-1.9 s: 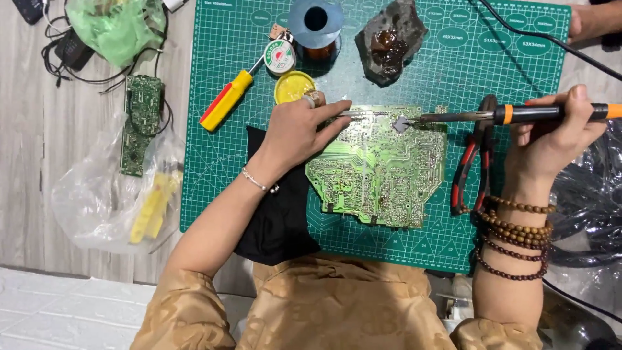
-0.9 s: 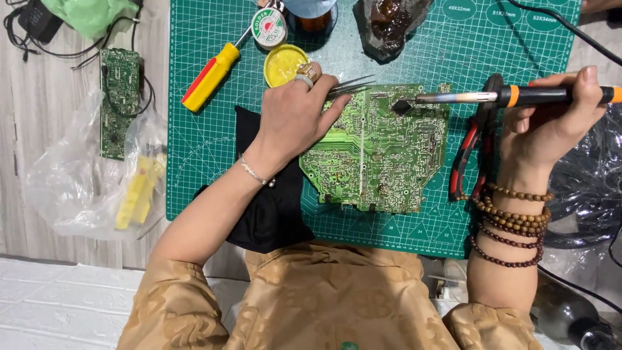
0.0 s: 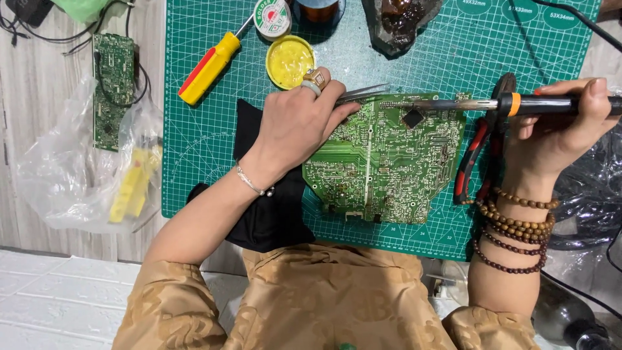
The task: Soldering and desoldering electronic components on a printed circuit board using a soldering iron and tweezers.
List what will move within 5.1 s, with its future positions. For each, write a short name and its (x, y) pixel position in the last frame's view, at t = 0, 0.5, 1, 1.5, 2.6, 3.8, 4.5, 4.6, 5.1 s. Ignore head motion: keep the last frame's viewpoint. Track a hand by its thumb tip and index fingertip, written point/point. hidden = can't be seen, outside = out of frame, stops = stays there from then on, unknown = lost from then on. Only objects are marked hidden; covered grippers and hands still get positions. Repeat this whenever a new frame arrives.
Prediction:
black and orange soldering iron: (520, 104) (511, 103) (526, 94) (531, 93) (532, 100) (524, 92) (520, 74) (530, 57) outside
left hand: (355, 102)/(331, 93) (356, 104)/(332, 93) (353, 105)/(330, 96) (352, 106)/(333, 99) (353, 99)/(339, 91) (347, 105)/(344, 99) (344, 99)/(338, 95) stops
right hand: (602, 89)/(551, 102) (587, 85)/(542, 102) (604, 72)/(550, 92) (618, 61)/(572, 85) (616, 71)/(578, 94) (599, 64)/(558, 87) (588, 49)/(551, 67) (593, 40)/(560, 47) outside

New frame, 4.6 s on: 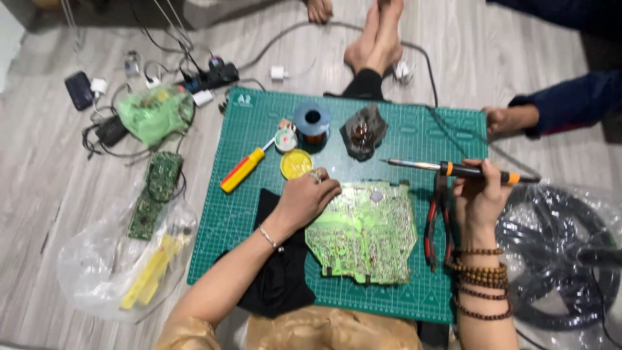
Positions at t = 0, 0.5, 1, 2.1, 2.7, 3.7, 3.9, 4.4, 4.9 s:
black and orange soldering iron: (454, 169) (399, 17) outside (458, 132) (451, 158) (451, 156) (449, 157) (435, 158) (428, 159)
metal tweezers: (345, 187) (344, 185) (342, 183) (347, 179) (352, 178) stops
left hand: (338, 189)/(335, 186) (339, 189)/(336, 186) (336, 189)/(332, 183) (339, 185)/(335, 176) (342, 183)/(340, 176) stops
right hand: (484, 160)/(469, 164) (428, 35)/(417, 20) (405, 17)/outside (497, 125)/(470, 127) (488, 130)/(475, 145) (490, 128)/(479, 140) (490, 128)/(480, 136) (473, 132)/(463, 145) (461, 133)/(451, 149)

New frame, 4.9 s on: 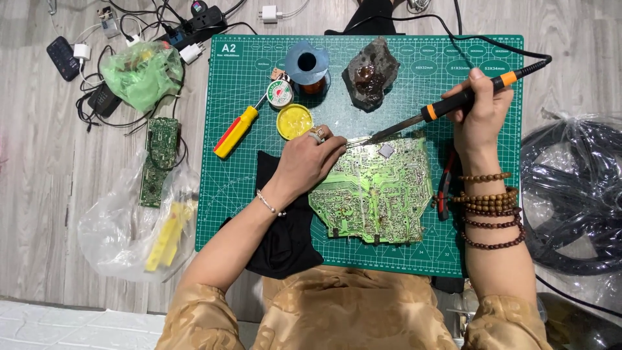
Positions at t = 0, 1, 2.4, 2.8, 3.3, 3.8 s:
black and orange soldering iron: (437, 110) (455, 103) (472, 102) (470, 109) (470, 86) (462, 87)
right hand: (476, 74)/(463, 95) (502, 68)/(489, 86) (534, 56)/(490, 95) (514, 59)/(487, 95) (518, 60)/(487, 79) (509, 60)/(484, 80)

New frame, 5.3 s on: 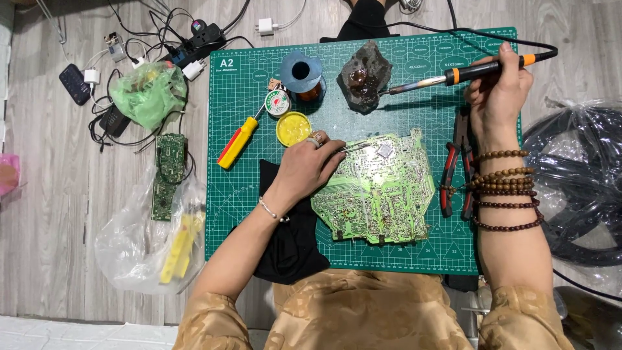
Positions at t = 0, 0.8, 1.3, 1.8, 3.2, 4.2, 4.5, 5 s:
black and orange soldering iron: (461, 74) (459, 75) (470, 68) (494, 91) (462, 103) (463, 104) (466, 103) (498, 90)
right hand: (509, 45)/(485, 68) (506, 46)/(481, 69) (518, 45)/(492, 64) (545, 47)/(531, 72) (499, 59)/(490, 81) (499, 59)/(490, 83) (504, 56)/(502, 68) (544, 69)/(501, 89)

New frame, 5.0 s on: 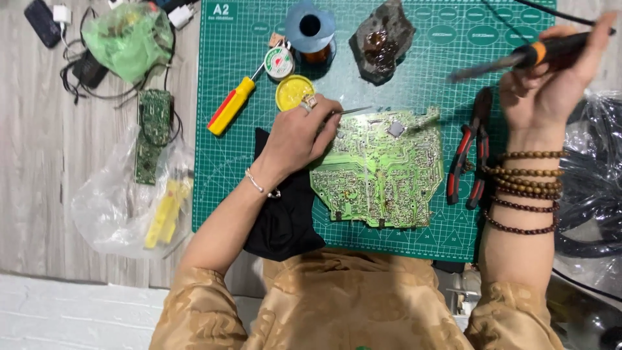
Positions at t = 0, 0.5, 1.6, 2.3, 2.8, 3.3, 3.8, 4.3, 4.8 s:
black and orange soldering iron: (542, 52) (581, 79) (542, 50) (553, 49) (551, 50) (548, 46) (542, 47) (524, 50) (507, 45)
metal tweezers: (350, 111) (339, 154) (384, 172) (381, 172) (380, 166) (380, 164) (379, 164) (372, 167) (365, 162)
large green circuit board: (377, 169) (366, 162) (366, 164) (368, 163) (371, 160) (372, 159) (373, 159) (359, 162) (359, 162)
left hand: (336, 119)/(336, 110) (349, 150)/(333, 143) (370, 174)/(367, 156) (361, 170)/(370, 156) (367, 168)/(367, 159) (370, 166)/(369, 159) (371, 165)/(369, 157) (365, 168)/(364, 157) (358, 164)/(357, 153)
right hand: (610, 28)/(546, 50) (604, 44)/(598, 46) (571, 38)/(549, 40) (585, 34)/(564, 35) (595, 32)/(558, 39) (591, 21)/(557, 34) (589, 25)/(552, 34) (572, 15)/(550, 29) (554, 7)/(519, 27)

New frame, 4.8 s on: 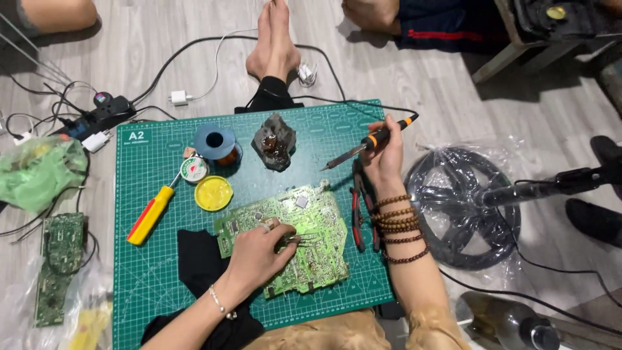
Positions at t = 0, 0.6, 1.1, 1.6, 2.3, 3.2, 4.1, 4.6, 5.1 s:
black and orange soldering iron: (373, 140) (374, 139) (375, 141) (386, 138) (345, 163) (350, 200) (343, 204) (340, 207) (338, 207)
metal tweezers: (299, 238) (301, 238) (302, 238) (303, 233) (237, 210) (249, 229) (253, 240) stops
large green circuit board: (289, 240) (289, 240) (289, 240) (289, 240) (279, 239) (274, 232) (284, 228) stops
left hand: (294, 241)/(292, 232) (294, 242)/(293, 233) (294, 240)/(294, 234) (301, 235)/(296, 232) (235, 217)/(231, 214) (249, 228)/(243, 229) (254, 242)/(245, 240) stops
right hand: (390, 117)/(376, 130) (392, 115)/(376, 126) (392, 117)/(374, 129) (403, 115)/(385, 132) (353, 147)/(336, 154) (354, 175)/(354, 184) (346, 182)/(348, 187) (342, 187)/(344, 192) (339, 188)/(341, 192)

